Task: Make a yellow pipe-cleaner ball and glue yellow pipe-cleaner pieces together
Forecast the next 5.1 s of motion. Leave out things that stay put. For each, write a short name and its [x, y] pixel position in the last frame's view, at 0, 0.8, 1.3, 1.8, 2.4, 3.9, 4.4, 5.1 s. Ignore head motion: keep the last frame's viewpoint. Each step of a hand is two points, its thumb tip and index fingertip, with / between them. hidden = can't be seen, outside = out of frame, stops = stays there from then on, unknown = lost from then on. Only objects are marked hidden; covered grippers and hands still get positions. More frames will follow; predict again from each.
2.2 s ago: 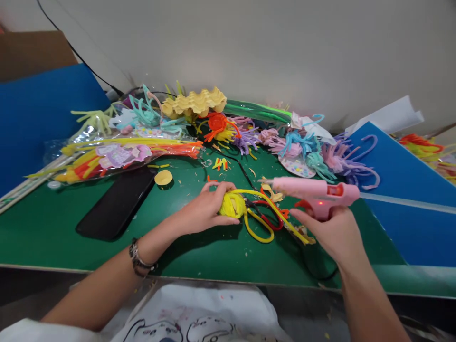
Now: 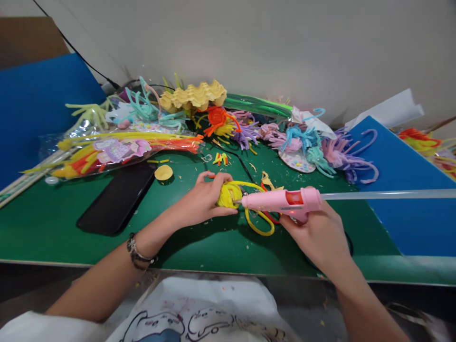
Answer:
pink hot glue gun: [289, 201] [287, 208] [329, 183] [324, 187] stops
left hand: [236, 212]/[233, 187] [236, 212]/[231, 188] [234, 215]/[232, 189] [232, 212]/[234, 189] [232, 215]/[235, 191] [236, 212]/[233, 188] [237, 209]/[220, 186] [240, 205]/[223, 185]
right hand: [287, 209]/[288, 207] [283, 212]/[291, 211] [318, 190]/[321, 185] [300, 211]/[294, 207] [267, 200]/[260, 199] [243, 204]/[237, 208] [249, 214]/[243, 217] [244, 210]/[237, 214]

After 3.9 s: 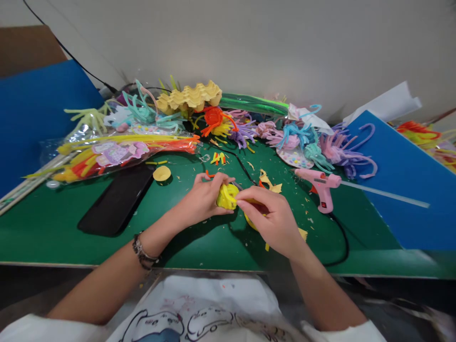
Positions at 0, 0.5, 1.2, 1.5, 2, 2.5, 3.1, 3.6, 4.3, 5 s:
yellow pipe-cleaner ball: [227, 197] [225, 191] [227, 190] [227, 188] [222, 182] [212, 172] [215, 176] [206, 180] [220, 212] [229, 213]
left hand: [234, 210]/[230, 187] [234, 207]/[217, 185] [237, 203]/[220, 183] [237, 194]/[227, 174] [224, 169]/[225, 171] [203, 155]/[222, 165] [207, 157]/[230, 169] [200, 151]/[230, 166] [222, 205]/[243, 182] [234, 228]/[243, 181]
right hand: [239, 202]/[233, 206] [245, 211]/[239, 214] [241, 207]/[234, 212] [242, 207]/[235, 205] [247, 198]/[242, 196] [233, 193]/[224, 189] [229, 190]/[229, 197] [242, 198]/[234, 203] [255, 188]/[249, 193] [309, 152]/[302, 155]

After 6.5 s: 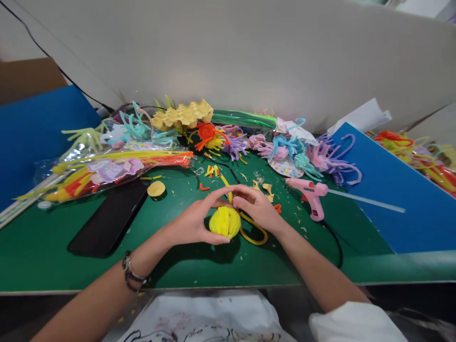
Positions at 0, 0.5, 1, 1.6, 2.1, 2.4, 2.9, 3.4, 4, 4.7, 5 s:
yellow pipe-cleaner ball: [225, 222] [226, 218] [223, 215] [222, 212] [222, 209] [221, 209] [225, 203] [229, 196] [220, 196] stops
left hand: [229, 240]/[235, 190] [233, 232]/[235, 190] [229, 231]/[232, 205] [230, 225]/[229, 201] [224, 198]/[226, 196] [223, 198]/[226, 197] [222, 198]/[234, 199] [227, 210]/[223, 174] [227, 209]/[225, 181] [225, 210]/[227, 184] [222, 204]/[226, 183]
right hand: [231, 199]/[224, 193] [238, 206]/[225, 209] [233, 211]/[227, 214] [238, 201]/[231, 194] [220, 223]/[220, 193] [220, 224]/[220, 195] [226, 214]/[228, 193] [226, 210]/[232, 187] [252, 184]/[246, 185] [241, 192]/[236, 201] [236, 203]/[237, 211]

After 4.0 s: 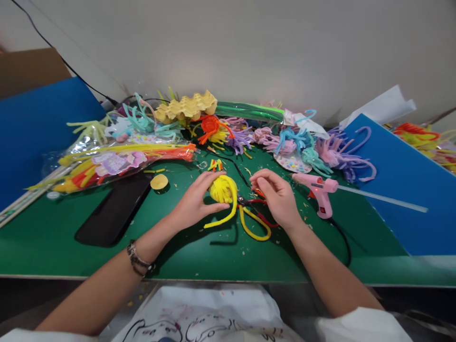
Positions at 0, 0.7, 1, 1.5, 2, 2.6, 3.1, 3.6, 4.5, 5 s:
yellow pipe-cleaner ball: [222, 190] [223, 192] [221, 189] [219, 185] [224, 189] [226, 196] [227, 205] [226, 201] [221, 192] [221, 188]
pink hot glue gun: [318, 188] [318, 188] [318, 188] [318, 188] [318, 188] [318, 188] [318, 188] [318, 188] [315, 181] [277, 166]
left hand: [229, 204]/[227, 175] [228, 204]/[230, 178] [224, 198]/[229, 177] [224, 191]/[223, 173] [225, 192]/[226, 176] [230, 204]/[229, 185] [232, 215]/[234, 194] [234, 208]/[234, 195] [229, 201]/[226, 183] [228, 198]/[223, 177]
right hand: [256, 178]/[250, 179] [244, 186]/[239, 195] [239, 198]/[240, 206] [233, 200]/[235, 209] [232, 202]/[232, 210] [229, 211]/[234, 217] [256, 184]/[258, 194] unknown

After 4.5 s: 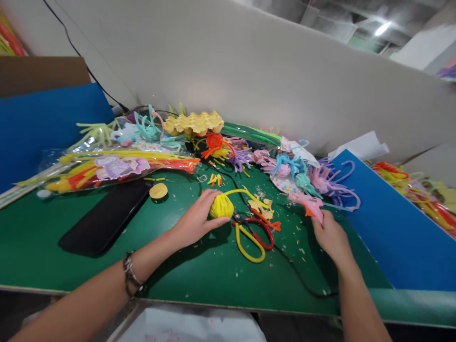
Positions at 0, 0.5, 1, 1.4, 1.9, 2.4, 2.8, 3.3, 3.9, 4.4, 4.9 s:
pink hot glue gun: [309, 204] [277, 188] [270, 185] [272, 187] [272, 191] [273, 186] [274, 192] [343, 187] [316, 212] stops
left hand: [230, 217]/[227, 199] [229, 214]/[225, 193] [230, 216]/[227, 193] [230, 216]/[226, 193] [229, 214]/[224, 192] [230, 216]/[226, 193] [229, 214]/[224, 192] [225, 211]/[222, 190] [226, 209]/[223, 188] [228, 221]/[232, 202] [228, 214]/[229, 193]
right hand: [315, 215]/[315, 213] [274, 208]/[288, 193] [271, 205]/[281, 187] [278, 205]/[283, 185] [281, 208]/[285, 190] [276, 205]/[286, 188] [281, 210]/[287, 193] [328, 205]/[338, 198] [319, 231]/[325, 230] [255, 206]/[245, 195] [237, 223]/[228, 227]

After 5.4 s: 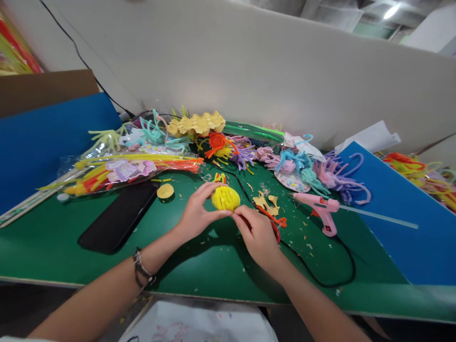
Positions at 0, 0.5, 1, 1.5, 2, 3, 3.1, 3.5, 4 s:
yellow pipe-cleaner ball: [226, 199] [221, 194] [224, 199] [224, 200] [226, 203] [231, 205] stops
left hand: [233, 209]/[227, 189] [225, 195]/[225, 188] [217, 190]/[227, 192] [217, 191]/[228, 194] [224, 195]/[231, 200] [233, 202]/[237, 205] [232, 202]/[236, 205] [225, 191]/[235, 200] [225, 193]/[235, 205]
right hand: [235, 214]/[232, 224] [238, 215]/[230, 212] [238, 210]/[235, 214] [236, 219]/[228, 217] [238, 218]/[231, 220] [239, 217]/[247, 219] [239, 215]/[246, 218] [235, 221]/[243, 200] [233, 218]/[234, 197]

